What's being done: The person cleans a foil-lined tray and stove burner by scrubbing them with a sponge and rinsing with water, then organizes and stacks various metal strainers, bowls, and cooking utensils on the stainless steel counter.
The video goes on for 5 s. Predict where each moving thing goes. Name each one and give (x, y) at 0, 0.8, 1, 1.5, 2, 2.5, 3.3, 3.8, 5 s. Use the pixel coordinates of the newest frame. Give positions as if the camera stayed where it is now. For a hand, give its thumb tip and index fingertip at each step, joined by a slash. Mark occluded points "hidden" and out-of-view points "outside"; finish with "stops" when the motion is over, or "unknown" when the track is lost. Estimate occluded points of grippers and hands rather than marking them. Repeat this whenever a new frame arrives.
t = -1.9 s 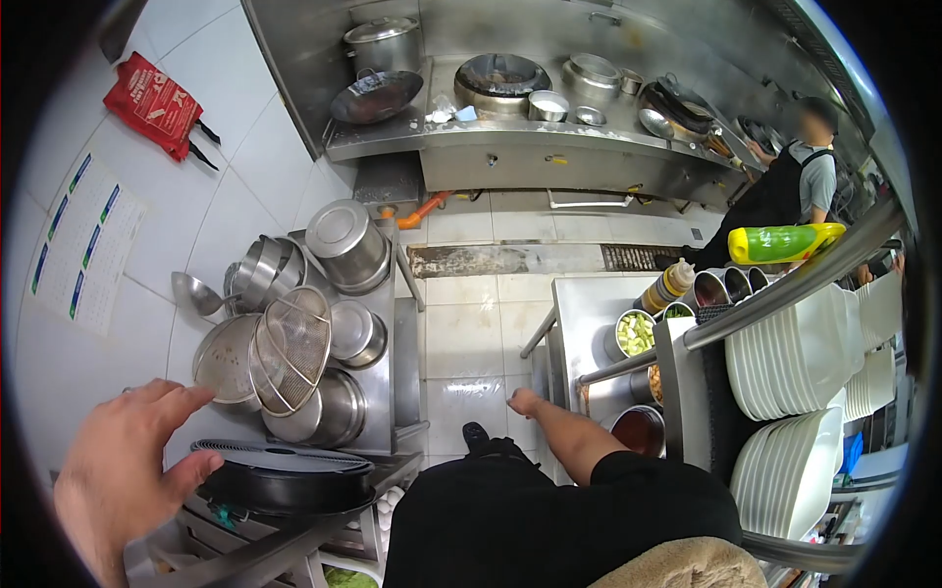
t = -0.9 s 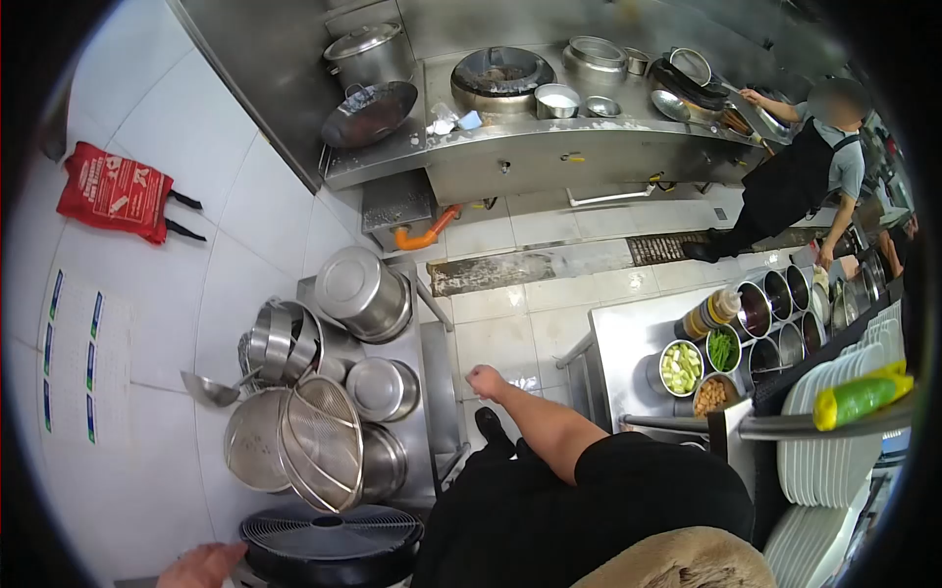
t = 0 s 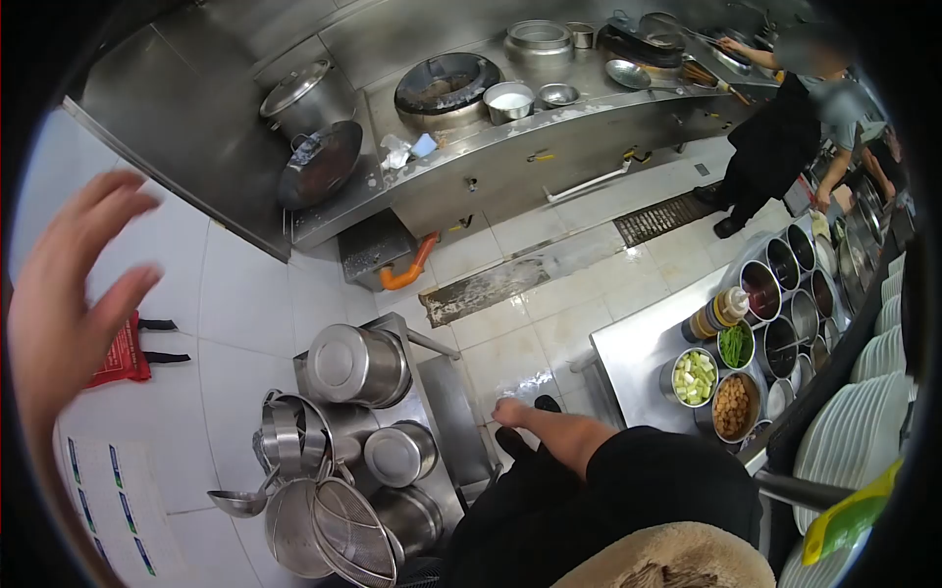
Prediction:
left hand: (136, 270)/(143, 204) (500, 391)/(494, 366) (473, 381)/(463, 363) (511, 389)/(501, 381) (499, 397)/(487, 392) (500, 395)/(489, 391) (509, 395)/(497, 391) (515, 393)/(504, 387) (518, 393)/(505, 390)
right hand: (491, 415)/(497, 415) (524, 378)/(523, 380) (558, 378)/(555, 377) (576, 393)/(581, 374) (573, 370)/(593, 363) (573, 384)/(592, 375) (577, 390)/(595, 366) stops

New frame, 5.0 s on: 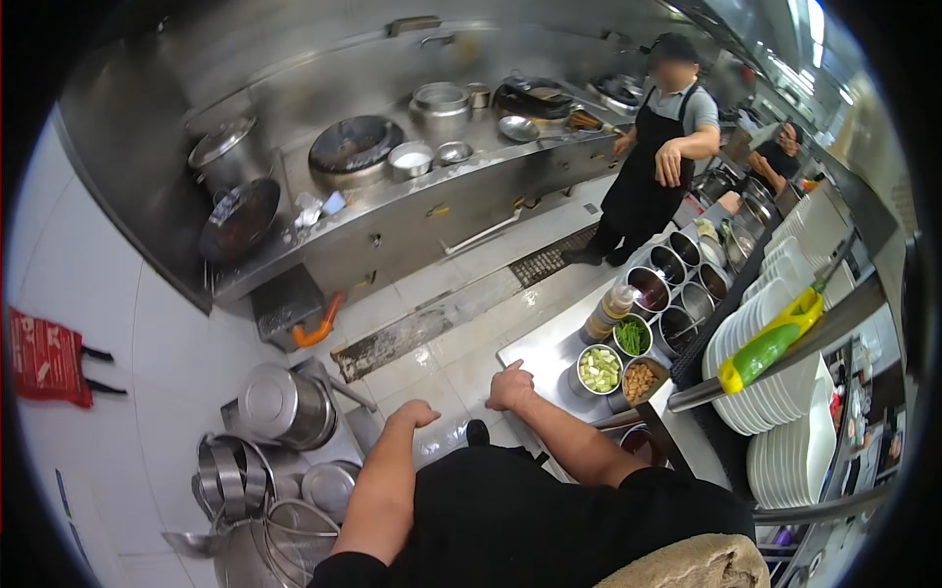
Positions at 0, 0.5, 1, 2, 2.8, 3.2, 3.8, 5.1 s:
left hand: (440, 416)/(428, 417) (444, 402)/(431, 399) (462, 484)/(457, 488) outside/(498, 583) outside outside outside/(526, 587) (540, 575)/(525, 565)
right hand: (496, 400)/(508, 380) (485, 405)/(505, 374) (449, 419)/(439, 407) (503, 500)/(493, 501) (503, 544)/(497, 547) (510, 538)/(503, 541) (508, 527)/(501, 531) (565, 536)/(558, 540)

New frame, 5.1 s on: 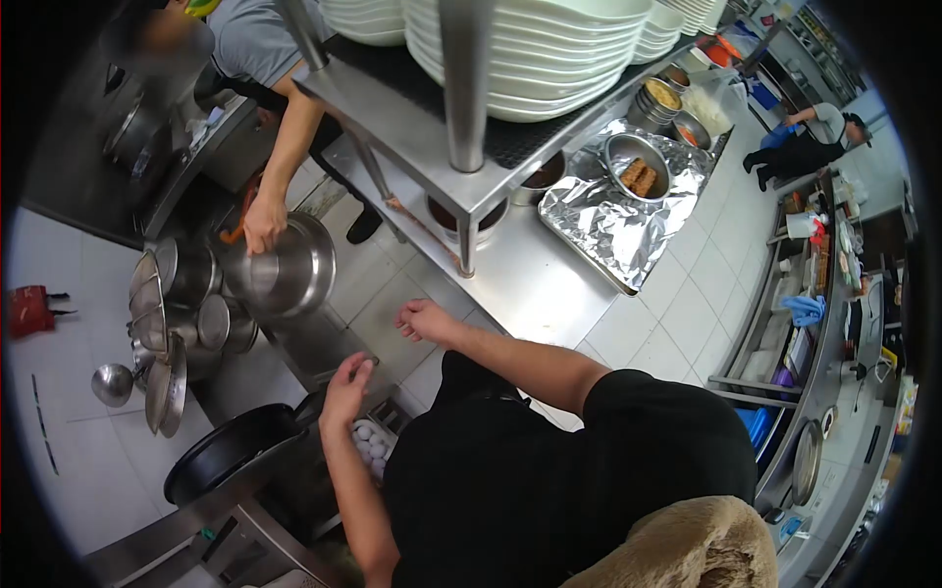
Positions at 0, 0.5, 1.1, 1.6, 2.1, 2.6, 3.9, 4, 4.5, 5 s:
steel pot holding strainers, ladle and metal rings: (181, 270) (181, 270) (181, 270) (181, 270) (181, 270) (181, 270) (112, 345) (109, 343) (107, 343) (111, 328)
left hand: (367, 363)/(363, 357) (370, 364)/(365, 359) (371, 311)/(366, 312) (347, 231)/(345, 235) (202, 272)/(187, 280) (187, 311)/(182, 321) (180, 393)/(187, 394) (179, 391)/(186, 392) (191, 352)/(195, 357) (208, 277)/(209, 285)
right hand: (400, 314)/(397, 322) (397, 316)/(393, 321) (411, 271)/(407, 278) (360, 227)/(358, 238) (357, 188)/(355, 196) (205, 197)/(215, 203) (150, 330)/(147, 329) (150, 327)/(146, 325) (143, 336)/(145, 337) (140, 332)/(145, 340)

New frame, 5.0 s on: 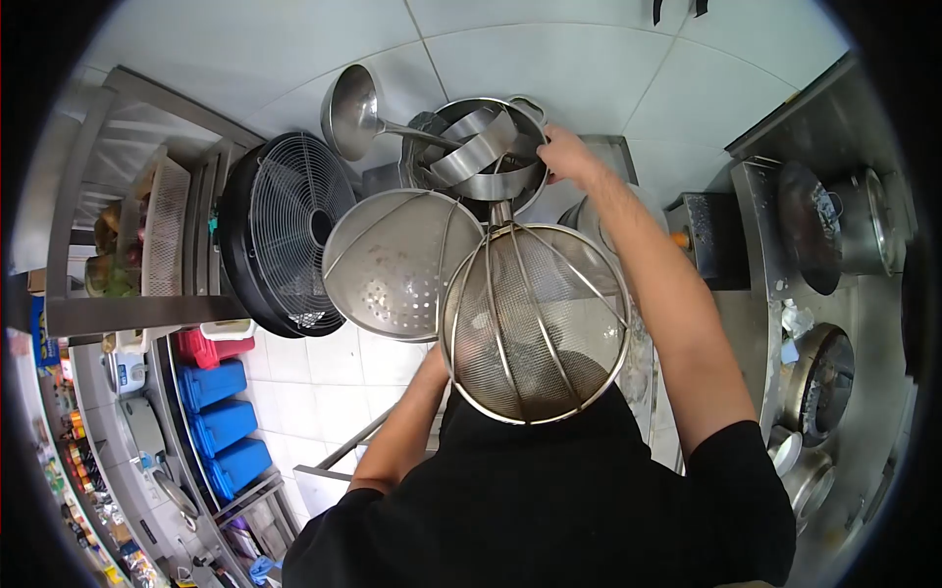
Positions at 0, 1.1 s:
steel pot holding strainers, ladle and metal rings: (481, 160) (463, 177)
left hand: (499, 338)/(504, 319) (429, 261)/(428, 249)
right hand: (538, 151)/(531, 146) (510, 266)/(510, 246)

